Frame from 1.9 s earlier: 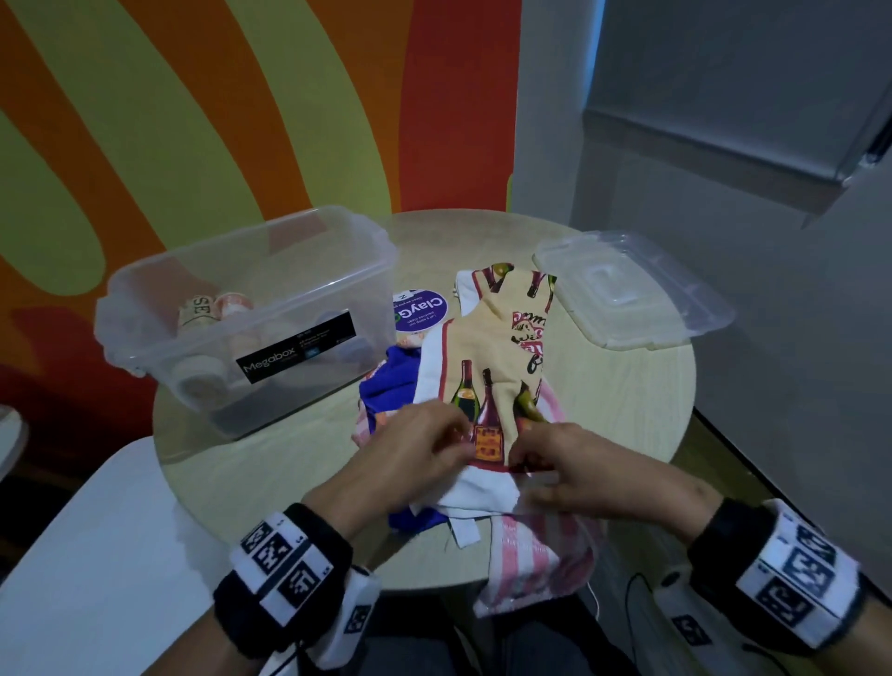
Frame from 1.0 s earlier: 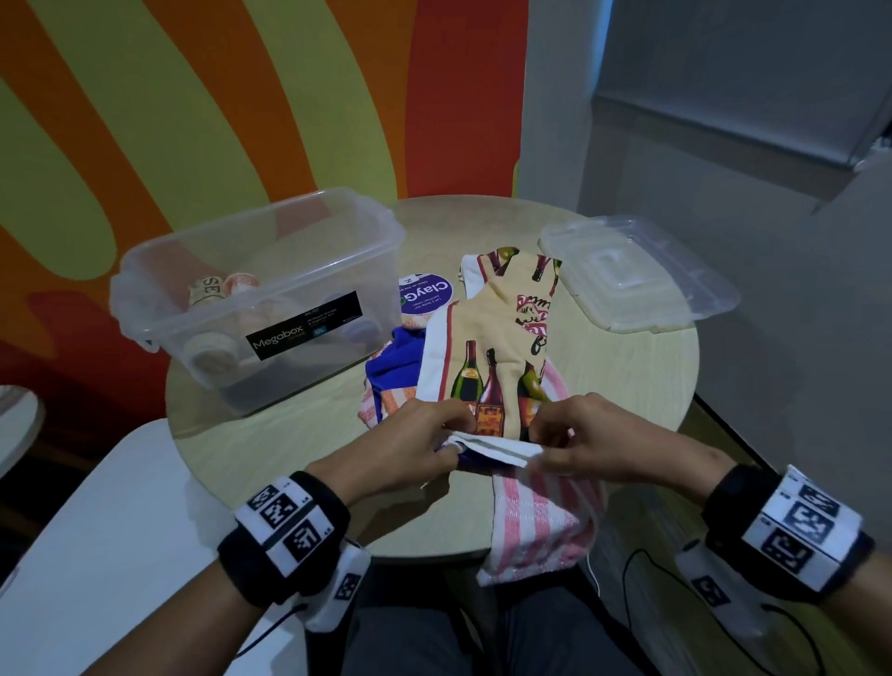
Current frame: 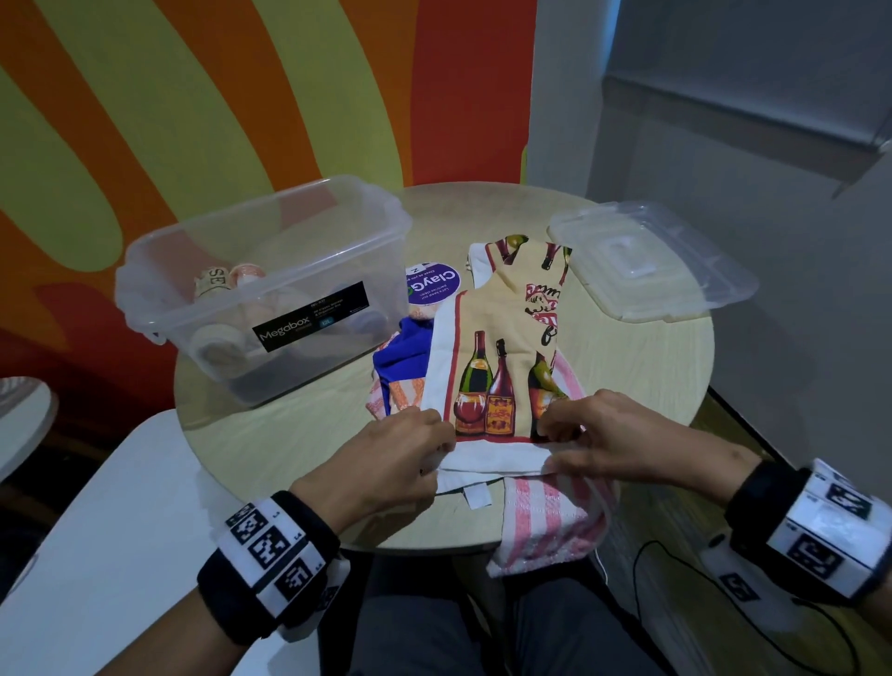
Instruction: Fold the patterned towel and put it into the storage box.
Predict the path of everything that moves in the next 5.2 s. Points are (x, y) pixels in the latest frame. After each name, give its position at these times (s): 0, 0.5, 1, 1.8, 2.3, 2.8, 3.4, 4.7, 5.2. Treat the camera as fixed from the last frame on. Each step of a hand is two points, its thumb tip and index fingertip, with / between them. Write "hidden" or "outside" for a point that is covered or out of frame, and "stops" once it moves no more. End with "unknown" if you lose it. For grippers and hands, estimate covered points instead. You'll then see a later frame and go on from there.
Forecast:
beige towel with wine bottle pattern: (502, 351) (500, 351) (503, 355) (505, 358) (503, 362) (510, 371) (512, 366) (511, 378) (511, 377)
left hand: (446, 463)/(453, 447) (452, 462)/(451, 445) (462, 436)/(470, 423) (485, 473)/(485, 471) (467, 483)/(465, 477) (457, 497)/(453, 505) (452, 457)/(458, 455) (478, 464)/(474, 469) (510, 491)/(499, 475)
right hand: (543, 468)/(542, 441) (534, 469)/(538, 455) (491, 453)/(526, 455) (595, 448)/(588, 453) (582, 481)/(588, 476) (584, 502)/(575, 492) (581, 465)/(586, 458) (560, 464)/(578, 482) (547, 465)/(552, 458)

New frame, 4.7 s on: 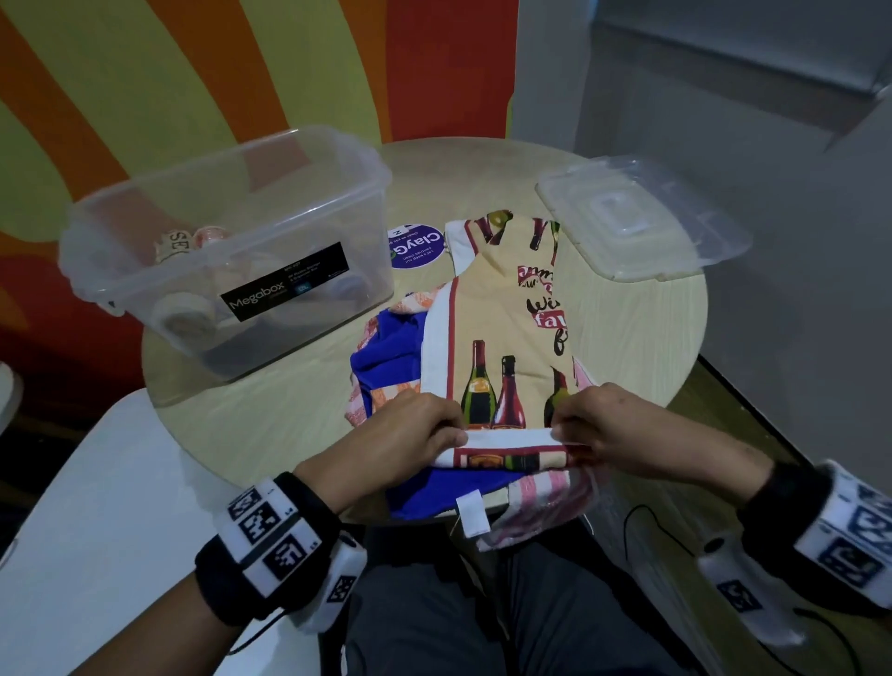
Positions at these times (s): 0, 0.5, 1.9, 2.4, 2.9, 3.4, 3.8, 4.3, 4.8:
beige towel with wine bottle pattern: (502, 342) (502, 341) (505, 329) (501, 312) (508, 347) (508, 339) (509, 318) (512, 317) (513, 294)
left hand: (469, 431)/(465, 436) (503, 457)/(491, 441) (484, 418)/(494, 396) (482, 378)/(485, 374) (485, 416)/(489, 414) (504, 438)/(494, 414) (491, 369)/(488, 371) (498, 377)/(495, 355) (495, 353)/(489, 339)
right hand: (553, 428)/(573, 445) (540, 429)/(545, 422) (538, 430)/(543, 408) (512, 425)/(511, 388) (538, 427)/(528, 429) (530, 415)/(539, 415) (523, 396)/(535, 402) (519, 363)/(526, 372) (538, 352)/(538, 345)

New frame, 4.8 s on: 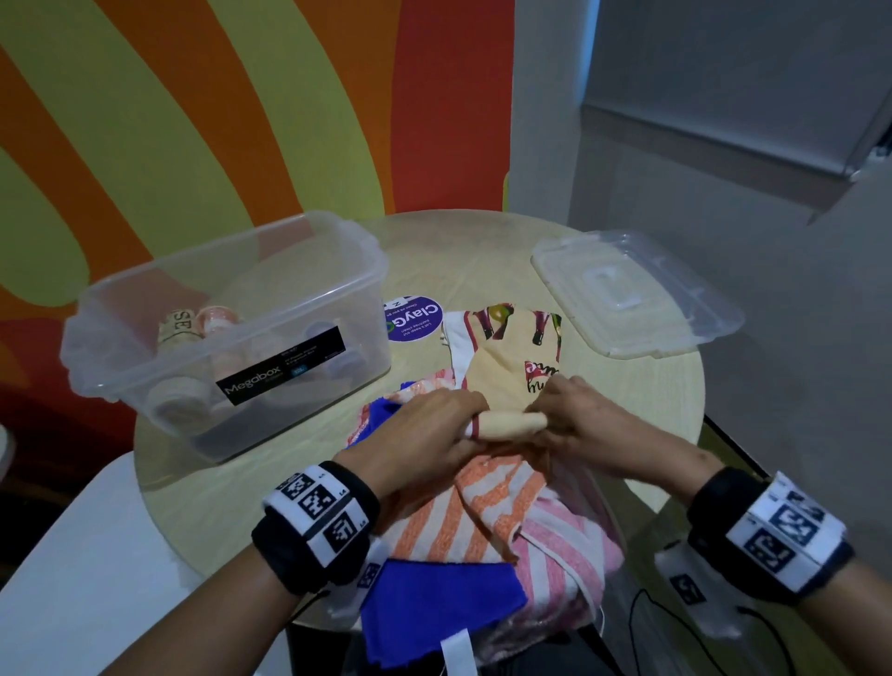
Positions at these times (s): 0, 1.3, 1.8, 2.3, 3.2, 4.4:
beige towel with wine bottle pattern: (507, 379) (501, 418) (495, 399) (503, 389) (498, 355) (508, 347)
left hand: (490, 442)/(484, 425) (480, 443)/(447, 450) (494, 453)/(481, 454) (492, 398)/(474, 391) (486, 354)/(478, 376) (499, 335)/(485, 341)
right hand: (534, 439)/(534, 431) (535, 457)/(547, 470) (510, 449)/(520, 435) (509, 396)/(507, 394) (504, 356)/(515, 364) (523, 325)/(534, 329)

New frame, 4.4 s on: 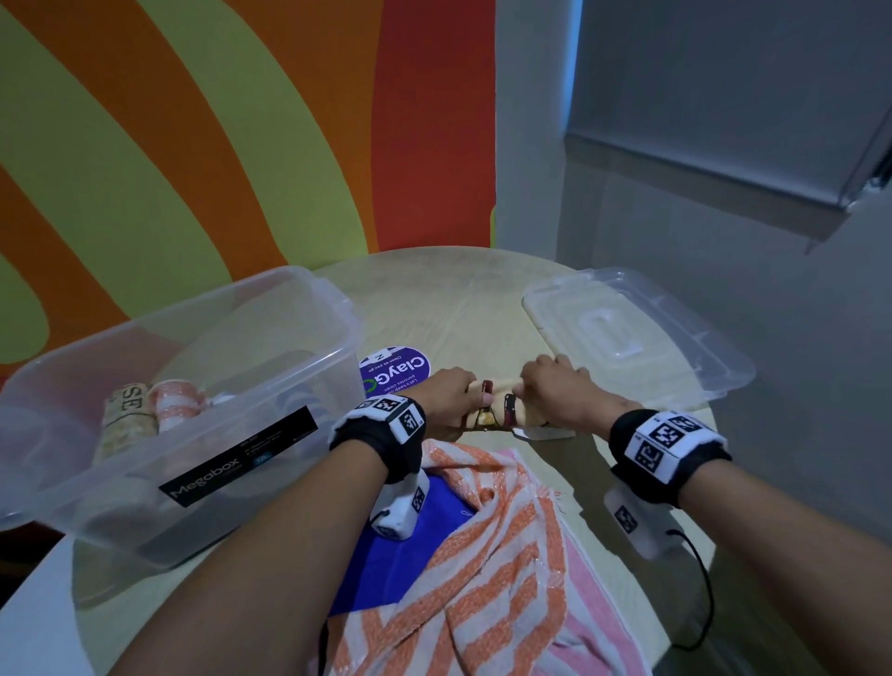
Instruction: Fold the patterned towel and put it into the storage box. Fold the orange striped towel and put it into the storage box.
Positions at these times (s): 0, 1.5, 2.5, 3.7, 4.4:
beige towel with wine bottle pattern: (502, 408) (270, 365) outside (111, 416) hidden
left hand: (491, 396)/(476, 402) (291, 300)/(328, 289) (66, 353)/outside (143, 412)/(131, 413) (240, 417)/(242, 421)
right hand: (517, 384)/(529, 387) (332, 303)/(324, 293) (131, 335)/(103, 309) (208, 406)/(226, 394) (277, 490)/(303, 489)

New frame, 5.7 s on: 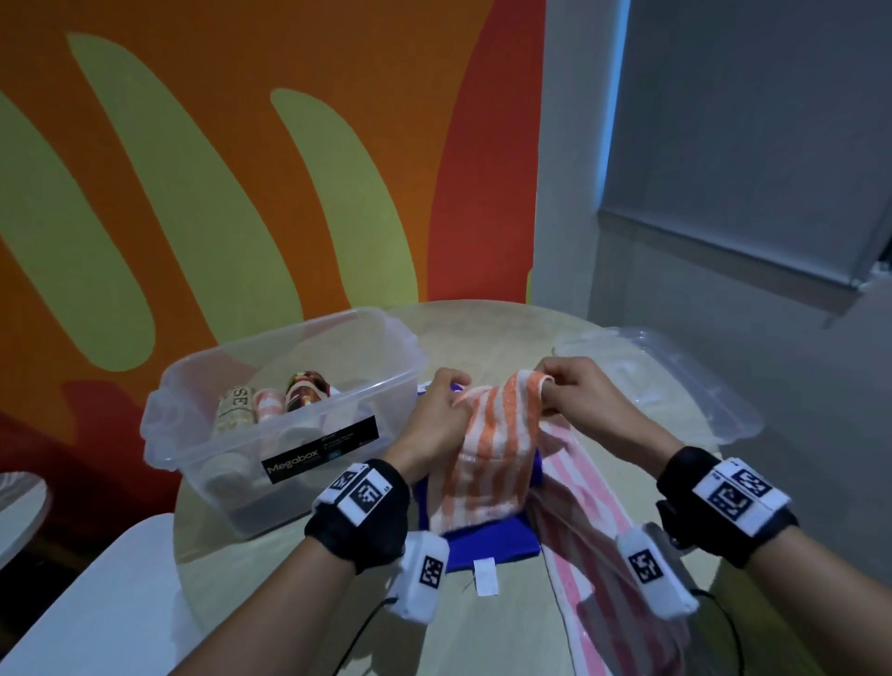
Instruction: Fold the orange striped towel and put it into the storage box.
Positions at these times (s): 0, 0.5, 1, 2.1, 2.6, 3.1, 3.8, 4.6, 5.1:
orange and white striped towel: (491, 446) (555, 475) (540, 509) (537, 394) (568, 426) (531, 502) (516, 461) (503, 495) (516, 535)
left hand: (479, 390)/(475, 381) (499, 376)/(504, 377) (533, 408)/(538, 371) (454, 281)/(468, 287) (527, 405)/(546, 409) (504, 398)/(529, 412) (492, 431)/(515, 424) (464, 525)/(478, 509) (499, 600)/(483, 562)
right hand: (543, 386)/(539, 406) (566, 377)/(580, 393) (519, 441)/(484, 395) (553, 272)/(548, 284) (565, 279)/(548, 289) (537, 356)/(527, 380) (561, 342)/(545, 332) (523, 482)/(510, 495) (576, 613)/(583, 553)

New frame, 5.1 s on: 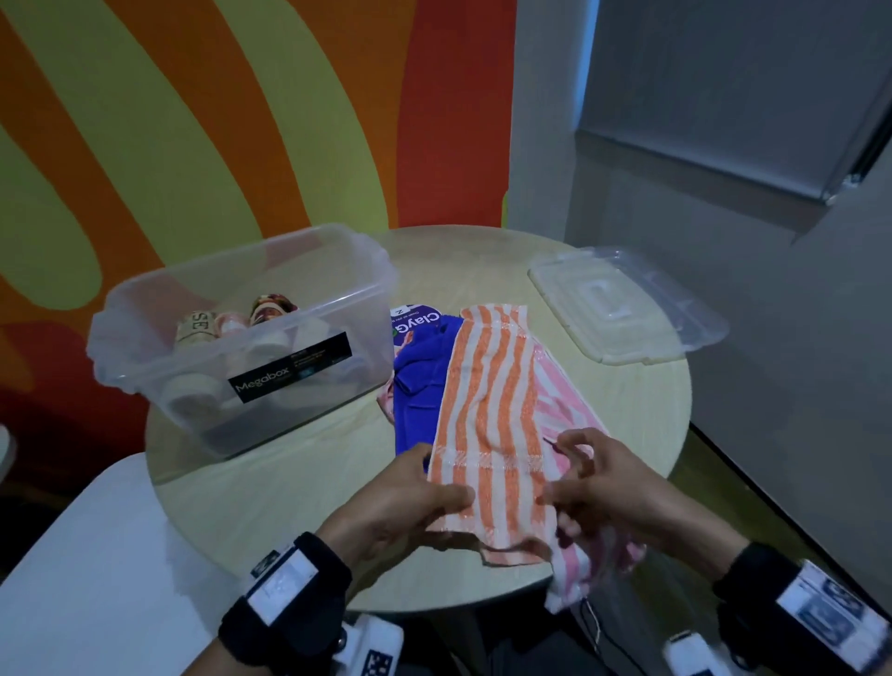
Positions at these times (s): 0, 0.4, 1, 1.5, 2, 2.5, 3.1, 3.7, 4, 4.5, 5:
orange and white striped towel: (491, 429) (488, 417) (494, 399) (494, 409) (487, 438) (487, 435) (482, 445) (496, 457) (483, 463) (484, 450) (465, 463)
left hand: (476, 495)/(460, 465) (475, 489)/(472, 476) (490, 418)/(489, 409) (503, 530)/(488, 527) (474, 491)/(440, 519) (471, 513)/(451, 497) (450, 502)/(434, 501) (479, 543)/(460, 536) (431, 557)/(428, 568) (396, 553)/(392, 558) (345, 541)/(323, 509)
right hand: (548, 501)/(555, 451) (509, 519)/(527, 529) (492, 470)/(511, 472) (541, 456)/(526, 467) (491, 516)/(482, 494) (516, 417)/(524, 413) (466, 400)/(463, 411) (551, 367)/(547, 358) (524, 326)/(534, 323) (527, 305)/(542, 312) (540, 358)/(550, 359)

